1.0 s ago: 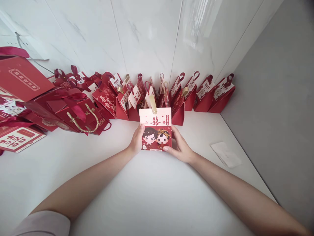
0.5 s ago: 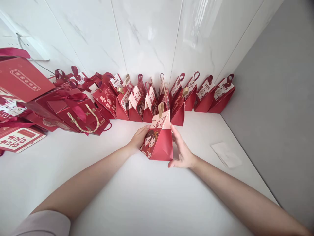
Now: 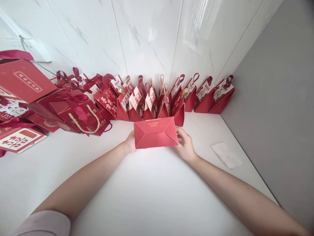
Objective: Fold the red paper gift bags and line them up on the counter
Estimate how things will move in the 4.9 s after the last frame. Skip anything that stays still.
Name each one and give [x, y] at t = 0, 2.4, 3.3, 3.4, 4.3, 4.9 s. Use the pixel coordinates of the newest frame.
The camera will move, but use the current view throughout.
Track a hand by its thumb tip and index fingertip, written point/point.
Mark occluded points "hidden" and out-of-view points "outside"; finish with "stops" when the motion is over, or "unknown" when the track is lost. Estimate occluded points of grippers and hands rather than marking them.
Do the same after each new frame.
red gift box with cartoon couple: [156, 133] [149, 139] [155, 144] [155, 144] [162, 155] [162, 152]
left hand: [146, 125]/[152, 130] [130, 120]/[147, 123] [156, 133]/[154, 130] [156, 133]/[155, 132] [160, 144]/[162, 145] [161, 143]/[162, 137]
right hand: [170, 137]/[169, 132] [167, 138]/[168, 142] [167, 143]/[165, 136] [167, 143]/[165, 136] [167, 145]/[168, 143] [170, 140]/[169, 136]

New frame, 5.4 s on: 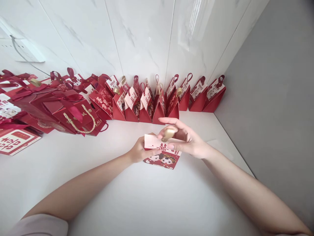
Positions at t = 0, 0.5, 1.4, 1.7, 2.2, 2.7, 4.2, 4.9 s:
red gift box with cartoon couple: [162, 152] [156, 139] [155, 131] stops
left hand: [161, 152]/[162, 142] [153, 136]/[153, 130] [140, 124]/[153, 126] stops
right hand: [169, 147]/[161, 121] [178, 120]/[174, 120] [169, 129]/[159, 129] stops

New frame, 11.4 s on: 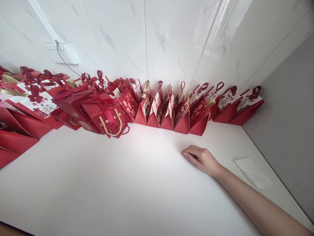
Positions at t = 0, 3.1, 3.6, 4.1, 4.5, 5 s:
red gift bag with gold rope handles: [105, 117] [105, 117] [105, 117] [105, 117] [103, 116] [79, 128]

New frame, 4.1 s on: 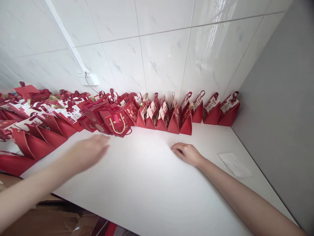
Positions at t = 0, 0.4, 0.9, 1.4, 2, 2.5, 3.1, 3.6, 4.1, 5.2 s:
red floral gift box with gold ribbon: [186, 121] [186, 121] [186, 121] [186, 121] [186, 121] [186, 121] [186, 121] [186, 121] [185, 120] [176, 143]
red gift bag with gold rope handles: [115, 121] [114, 121] [97, 127] [79, 134] [79, 133] [76, 133] [50, 147] [57, 143] stops
red gift bag with gold medallion: [95, 113] [95, 113] [94, 113] [95, 115] [93, 115] [90, 116] [81, 124] stops
red medallion gift bag with blue trim: hidden hidden hidden hidden hidden hidden [70, 156] [77, 150] stops
left hand: [106, 147]/[111, 141] [132, 132]/[134, 127] [121, 136]/[122, 135] [111, 145]/[112, 139] [109, 135]/[109, 132] [111, 128]/[112, 125] [104, 133]/[106, 132] [115, 130]/[115, 128] [167, 145]/[165, 147] [172, 149]/[172, 137]
right hand: [176, 150]/[172, 151] [175, 149]/[170, 150] [175, 149]/[170, 150] [175, 149]/[171, 150] [175, 149]/[171, 150] [175, 149]/[170, 150] [175, 149]/[170, 150] [175, 148]/[170, 149] [182, 120]/[183, 112] [187, 131]/[185, 129]

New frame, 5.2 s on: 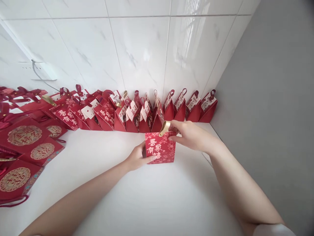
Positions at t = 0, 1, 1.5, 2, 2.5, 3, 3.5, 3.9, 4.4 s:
red floral gift box with gold ribbon: [160, 147] [154, 140] [154, 140] [153, 138] [152, 139] [153, 138] stops
left hand: [157, 156]/[156, 142] [146, 141]/[148, 137] [144, 140]/[148, 136] [143, 138]/[146, 135] [142, 138]/[146, 134] [144, 141]/[148, 136] stops

